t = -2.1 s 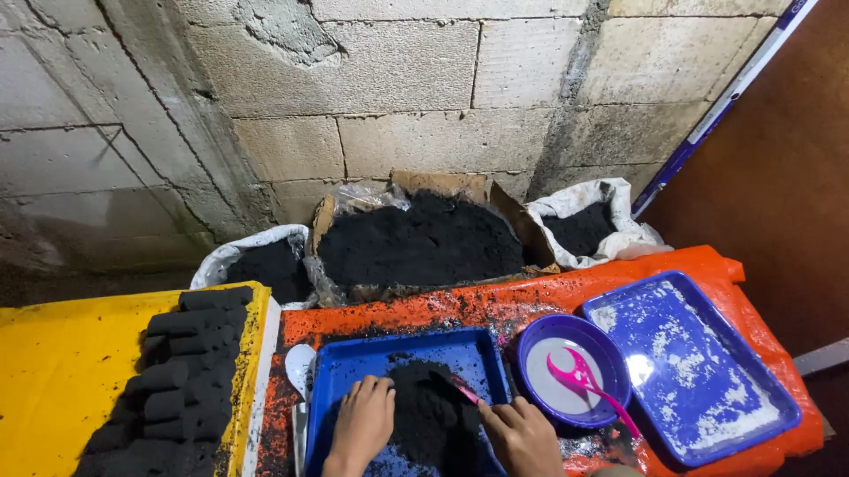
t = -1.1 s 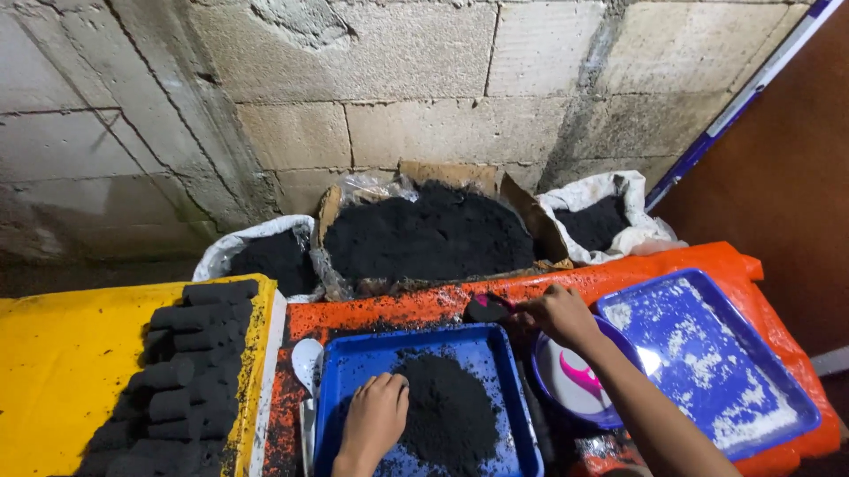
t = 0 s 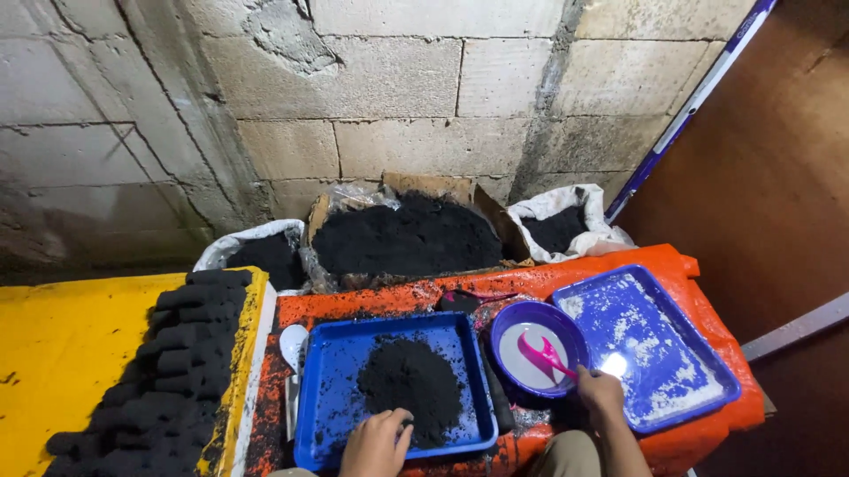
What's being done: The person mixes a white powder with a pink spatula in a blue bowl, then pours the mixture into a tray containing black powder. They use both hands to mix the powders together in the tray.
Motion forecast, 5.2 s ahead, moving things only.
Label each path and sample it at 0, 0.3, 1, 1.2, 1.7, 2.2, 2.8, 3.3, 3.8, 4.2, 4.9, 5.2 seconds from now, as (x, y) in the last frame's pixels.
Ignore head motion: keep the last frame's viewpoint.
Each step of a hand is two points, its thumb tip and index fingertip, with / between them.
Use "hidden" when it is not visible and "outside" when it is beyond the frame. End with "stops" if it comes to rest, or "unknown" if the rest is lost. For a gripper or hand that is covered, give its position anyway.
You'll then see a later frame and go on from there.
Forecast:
bright pink spatula: (547, 359) (552, 364) (579, 359) (573, 356) (605, 346) (639, 350) (678, 327) (469, 340) (460, 373) (410, 363) (406, 377) (415, 385)
purple-blue tray with white powder: (643, 347) (643, 347) (643, 347) (643, 347) (643, 347) (649, 342) (631, 335) (460, 334) (437, 322) (448, 333) stops
left hand: (411, 430)/(412, 422) (410, 439)/(412, 435) (419, 423)/(419, 413) (419, 425)/(419, 414) (614, 418)/(593, 420) (636, 405)/(628, 406) (575, 345)/(574, 354) (395, 354)/(390, 370) (374, 348)/(368, 367) (379, 347)/(376, 366) (374, 344)/(365, 368) (372, 344)/(370, 362)
right hand: (580, 365)/(578, 381) (582, 369)/(573, 403) (600, 368)/(601, 374) (595, 374)/(600, 370) (644, 367)/(639, 375) (678, 379)/(672, 396) (706, 358)/(708, 340) (513, 379)/(489, 340) (499, 410)/(477, 369) (469, 383)/(421, 364) (465, 395)/(420, 377) (473, 399)/(429, 391)

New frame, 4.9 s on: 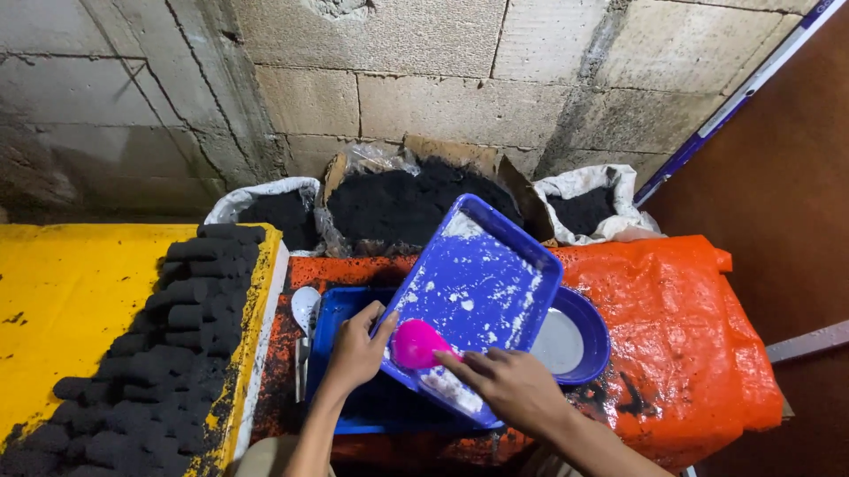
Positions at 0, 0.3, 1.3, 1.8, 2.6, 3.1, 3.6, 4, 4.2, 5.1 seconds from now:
bright pink spatula: (424, 348) (432, 357) (489, 334) (488, 354) (493, 349) (473, 351) (464, 349) (468, 348) (489, 341) (486, 363)
purple-blue tray with white powder: (470, 307) (476, 305) (461, 294) (458, 283) (459, 294) (460, 297) (458, 290) (468, 293) (467, 300) (459, 291)
right hand: (485, 372)/(441, 351) (492, 376)/(449, 365) (518, 343)/(507, 324) (516, 341)/(508, 337) (520, 355)/(507, 335) (512, 350)/(484, 334) (500, 344)/(481, 329) (501, 345)/(488, 340) (521, 336)/(500, 325) (510, 365)/(505, 361)

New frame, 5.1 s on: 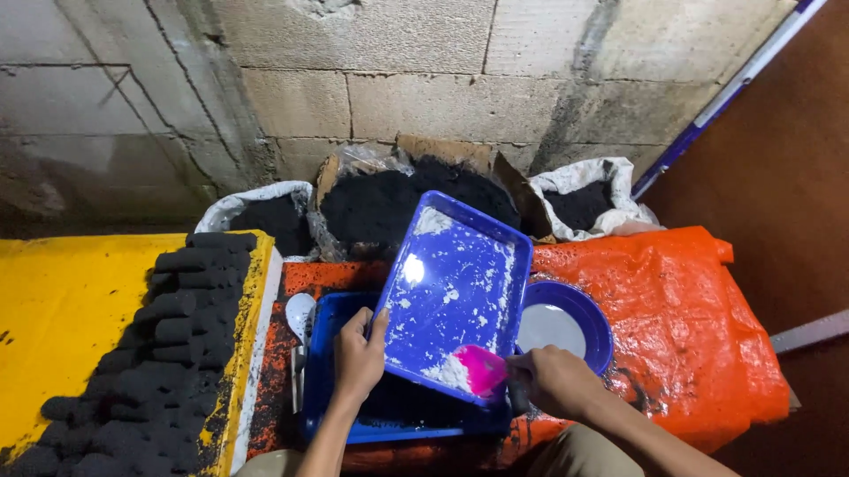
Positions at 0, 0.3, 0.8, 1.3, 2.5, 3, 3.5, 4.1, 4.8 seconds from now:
bright pink spatula: (484, 368) (459, 358) (423, 353) (429, 343) (577, 313) (485, 274) (424, 319) (409, 350) (411, 350)
purple-blue tray with white powder: (454, 297) (454, 295) (464, 299) (458, 295) (438, 280) (462, 297) (465, 303) (464, 310) (467, 314)
left hand: (384, 312)/(372, 342) (386, 314)/(380, 341) (380, 313)/(392, 345) (379, 312)/(390, 336) (366, 304)/(354, 336) (380, 306)/(374, 334) (382, 308)/(381, 335) (378, 311)/(368, 339) (385, 313)/(382, 341)
right hand: (509, 370)/(504, 365) (486, 364)/(482, 358) (439, 364)/(439, 361) (457, 355)/(449, 354) (610, 338)/(599, 316) (510, 287)/(505, 270) (463, 330)/(444, 313) (464, 361)/(424, 349) (461, 363)/(422, 354)

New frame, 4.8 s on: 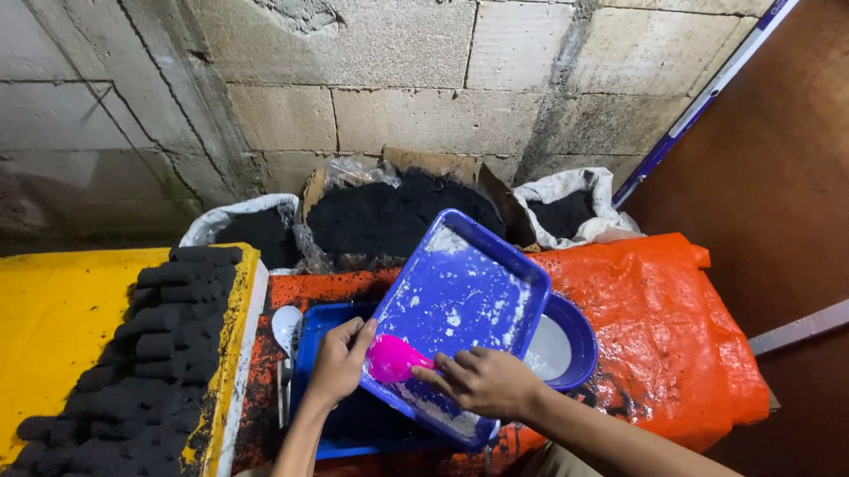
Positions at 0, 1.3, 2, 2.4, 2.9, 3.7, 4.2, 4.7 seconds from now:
bright pink spatula: (399, 360) (467, 391) (477, 363) (468, 386) (466, 387) (403, 361) (407, 359) (550, 337)
purple-blue tray with white powder: (455, 323) (432, 307) (446, 317) (443, 309) (436, 310) (435, 299) (440, 303) (404, 276)
left hand: (373, 324)/(370, 351) (355, 314)/(336, 346) (372, 320)/(360, 355) (366, 316)/(351, 348) (361, 316)/(351, 349) (368, 326)/(369, 358) (368, 324)/(370, 354) (335, 311)/(341, 340)
right hand: (449, 371)/(411, 364) (518, 405)/(480, 391) (506, 342)/(498, 345) (499, 374)/(487, 372) (499, 388)/(481, 384) (431, 377)/(422, 371) (435, 377)/(428, 371) (578, 361)/(567, 341)

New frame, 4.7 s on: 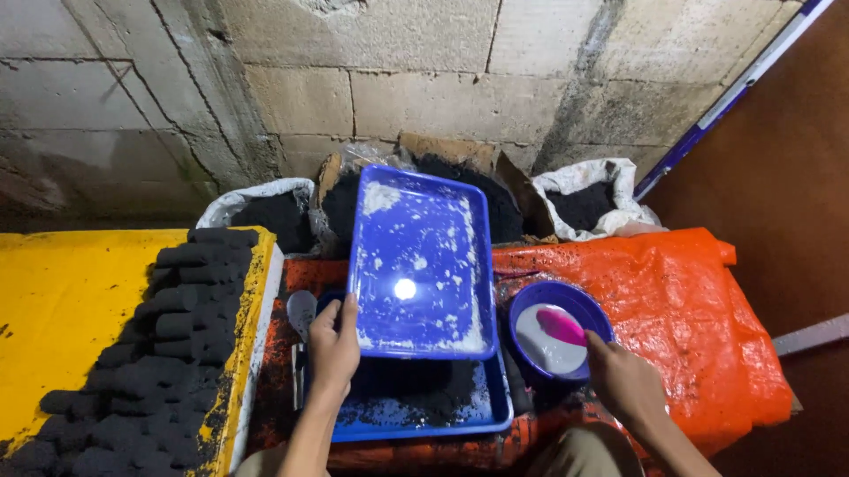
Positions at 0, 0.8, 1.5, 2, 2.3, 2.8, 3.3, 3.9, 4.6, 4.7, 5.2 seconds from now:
bright pink spatula: (566, 330) (494, 309) (470, 327) (492, 333) (488, 344) (481, 352) (432, 344) (428, 330) (567, 322) (571, 312) (523, 321)
purple-blue tray with white powder: (421, 264) (444, 259) (425, 255) (452, 265) (445, 265) (455, 277) (461, 277) (440, 274) (426, 264) (435, 268) (480, 286)
left hand: (351, 297)/(356, 327) (379, 311)/(376, 342) (358, 307)/(362, 340) (380, 310)/(375, 342) (371, 310)/(371, 341) (383, 309)/(381, 343) (390, 316)/(394, 346) (375, 311)/(388, 332) (362, 303)/(368, 332) (367, 305)/(384, 314) (404, 316)/(406, 343)
right hand: (595, 355)/(584, 334) (513, 324)/(518, 309) (500, 334)/(495, 336) (527, 338)/(499, 316) (505, 330)/(538, 346) (514, 342)/(499, 345) (460, 348)/(453, 343) (456, 345)/(449, 338) (587, 350)/(583, 324) (590, 336)/(591, 319) (531, 347)/(552, 345)

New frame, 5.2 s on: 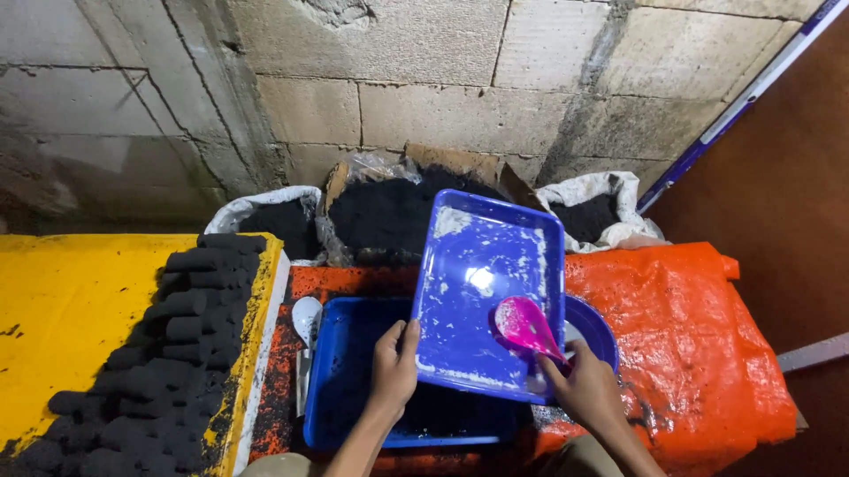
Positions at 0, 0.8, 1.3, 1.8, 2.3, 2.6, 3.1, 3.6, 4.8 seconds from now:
bright pink spatula: (531, 331) (798, 346) (719, 337) (590, 336) (585, 311) (504, 292) (451, 317) (454, 352) (426, 344)
purple-blue tray with white powder: (488, 295) (718, 335) (710, 359) (704, 351) stops
round blue bowl of white mixture: (572, 343) (572, 343) (572, 343) (561, 342) (536, 325) (444, 306) (416, 311) (426, 320) (424, 319)
left hand: (414, 323)/(415, 350) (452, 346)/(446, 364) (445, 350)/(436, 368) (420, 330)/(416, 347) (419, 325)/(409, 343) (399, 299)/(389, 297) (374, 293)/(391, 301) (385, 294)/(399, 303) (383, 292)/(404, 309)
right hand: (538, 358)/(559, 356) (808, 375)/(808, 387) (751, 372)/(735, 357) (606, 363)/(609, 370) (594, 339)/(592, 345) (517, 325)/(508, 338) (461, 329)/(492, 312) (475, 357)/(472, 351) (447, 360)/(439, 336)

